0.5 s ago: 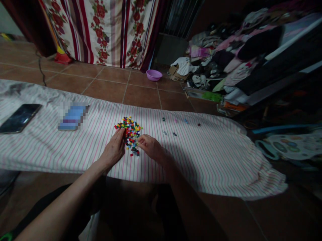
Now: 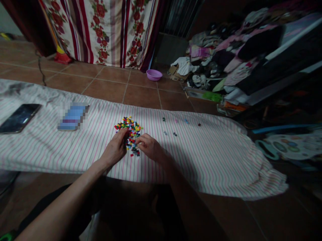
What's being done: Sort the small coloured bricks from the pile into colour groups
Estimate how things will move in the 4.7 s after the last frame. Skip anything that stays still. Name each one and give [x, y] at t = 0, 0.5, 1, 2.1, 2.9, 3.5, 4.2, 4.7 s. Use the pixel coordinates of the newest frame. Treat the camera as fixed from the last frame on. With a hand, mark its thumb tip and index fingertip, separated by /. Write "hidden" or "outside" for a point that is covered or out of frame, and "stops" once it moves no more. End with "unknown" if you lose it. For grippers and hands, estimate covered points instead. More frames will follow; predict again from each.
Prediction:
dark grey brick: hidden hidden [136, 142] [163, 133] [178, 135] stops
left hand: [124, 142]/[128, 130] [123, 142]/[129, 134] [125, 144]/[129, 140] [127, 144]/[129, 139] stops
right hand: [140, 145]/[136, 145] [138, 146]/[134, 146] [137, 145]/[136, 146] [162, 135]/[162, 135] [179, 136]/[178, 135] [181, 137]/[177, 134] [178, 133]/[177, 131] [147, 139]/[144, 140]

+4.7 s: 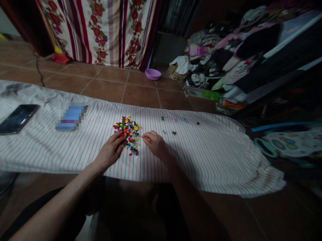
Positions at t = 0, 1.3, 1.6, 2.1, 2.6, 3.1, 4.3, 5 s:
white brick: hidden hidden hidden hidden hidden hidden [145, 134] [185, 132]
right hand: [145, 138]/[142, 139] [138, 141]/[133, 141] [138, 142]/[133, 142] [133, 145]/[131, 144] [134, 145]/[131, 146] [132, 144]/[130, 144] [148, 136]/[145, 136] [186, 132]/[186, 132]

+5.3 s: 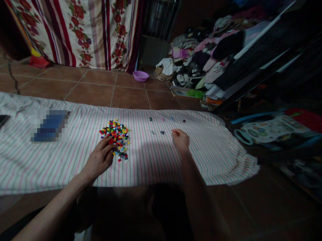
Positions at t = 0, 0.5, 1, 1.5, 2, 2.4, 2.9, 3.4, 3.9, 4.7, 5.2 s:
white brick: hidden hidden hidden hidden hidden hidden [125, 154] [132, 153] [158, 139] [173, 133] [172, 133]
left hand: [112, 151]/[116, 147] [112, 151]/[116, 148] [112, 151]/[116, 147] [110, 150]/[115, 147] [108, 149]/[112, 147] [110, 151]/[114, 146] [118, 156]/[118, 145] [123, 158]/[122, 143] [123, 157]/[123, 142] [120, 151]/[120, 141] [119, 151]/[118, 140]
right hand: [173, 133]/[171, 132] [174, 133]/[171, 131] [176, 132]/[173, 130] [148, 135]/[146, 134] [127, 156]/[126, 157] [127, 164]/[126, 162] [131, 157]/[127, 157] [137, 154]/[133, 155] [160, 140]/[158, 140] [176, 135]/[173, 133] [175, 134]/[173, 131]

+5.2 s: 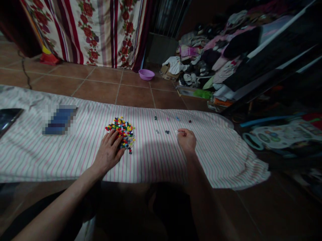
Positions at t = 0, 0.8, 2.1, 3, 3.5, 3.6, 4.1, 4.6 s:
left hand: [124, 148]/[124, 137] [115, 146]/[118, 136] [112, 142]/[118, 133] [111, 142]/[119, 138] [112, 143]/[120, 142] [112, 143]/[120, 140] [113, 143]/[120, 142] [114, 145]/[120, 143]
right hand: [180, 134]/[178, 131] [141, 140]/[137, 139] [124, 145]/[120, 146] [127, 145]/[124, 147] stops

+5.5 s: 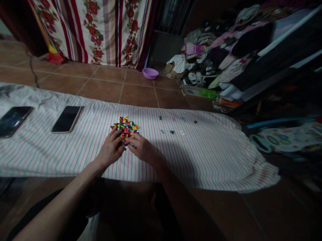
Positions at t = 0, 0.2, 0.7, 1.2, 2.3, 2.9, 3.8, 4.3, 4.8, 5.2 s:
black brick: hidden hidden hidden hidden hidden hidden [125, 136] [145, 127] [182, 124] [195, 133]
right hand: [129, 145]/[125, 144] [128, 144]/[125, 144] [128, 145]/[126, 145] [129, 143]/[126, 143] [128, 142]/[125, 143] [129, 141]/[124, 140] [128, 139]/[125, 139] [147, 129]/[145, 128] [181, 125]/[181, 124] [197, 134]/[197, 133]

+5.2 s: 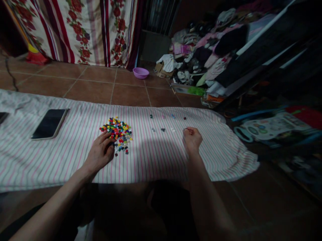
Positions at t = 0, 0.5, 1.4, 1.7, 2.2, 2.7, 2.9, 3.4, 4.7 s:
yellow brick: hidden hidden hidden hidden hidden hidden hidden [118, 141] [132, 139]
left hand: [112, 146]/[115, 142] [111, 146]/[115, 142] [111, 145]/[115, 142] [110, 145]/[113, 141] [107, 147]/[107, 139] [107, 156]/[104, 139] [109, 154]/[106, 139] [110, 151]/[107, 138] [107, 146]/[108, 136]
right hand: [186, 130]/[186, 129] [183, 132]/[181, 129] [178, 125]/[177, 122] [145, 128]/[143, 127] [124, 143]/[120, 144] [119, 144]/[117, 146] [118, 144]/[117, 146] [119, 142]/[117, 143] [135, 140]/[134, 140]

